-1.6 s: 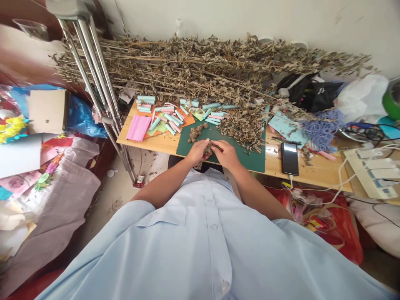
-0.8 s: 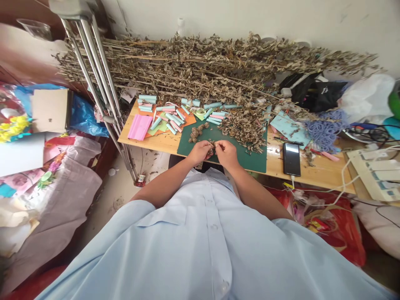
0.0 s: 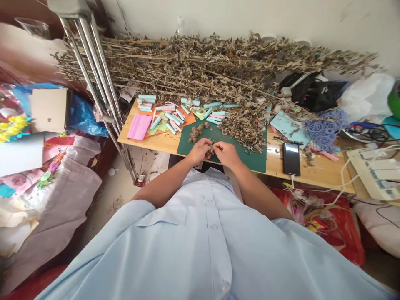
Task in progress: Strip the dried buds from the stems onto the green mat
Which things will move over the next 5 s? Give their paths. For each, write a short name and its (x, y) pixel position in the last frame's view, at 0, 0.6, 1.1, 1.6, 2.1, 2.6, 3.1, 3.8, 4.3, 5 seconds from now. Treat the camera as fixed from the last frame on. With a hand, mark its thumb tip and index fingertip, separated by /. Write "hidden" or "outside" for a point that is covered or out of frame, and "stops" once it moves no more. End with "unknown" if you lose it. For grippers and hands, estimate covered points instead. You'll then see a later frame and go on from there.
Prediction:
left hand: (212, 148)/(212, 144) (213, 148)/(212, 147) (212, 147)/(211, 146) (213, 146)/(212, 143) (212, 142)/(211, 143) (213, 143)/(212, 145) (216, 151)/(214, 145) (214, 146)/(212, 146) (211, 142)/(213, 144) (212, 139)/(215, 146)

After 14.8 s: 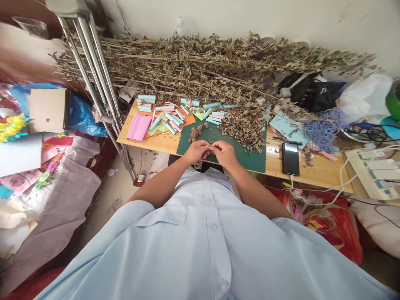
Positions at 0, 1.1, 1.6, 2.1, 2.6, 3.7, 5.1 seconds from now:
right hand: (211, 147)/(211, 149) (211, 145)/(212, 147) (212, 148)/(209, 148) (212, 148)/(209, 149) (213, 147)/(209, 149) (213, 146)/(213, 141) (215, 144)/(215, 140)

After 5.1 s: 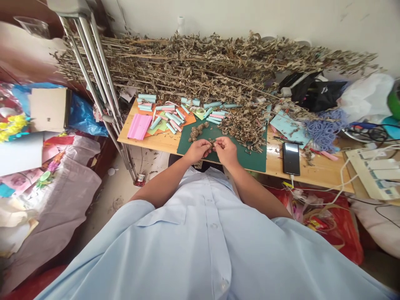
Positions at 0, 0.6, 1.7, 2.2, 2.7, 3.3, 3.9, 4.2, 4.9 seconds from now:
right hand: (215, 143)/(215, 140) (211, 147)/(212, 143) (218, 143)/(216, 141) (212, 148)/(210, 147) (210, 146)/(212, 145) stops

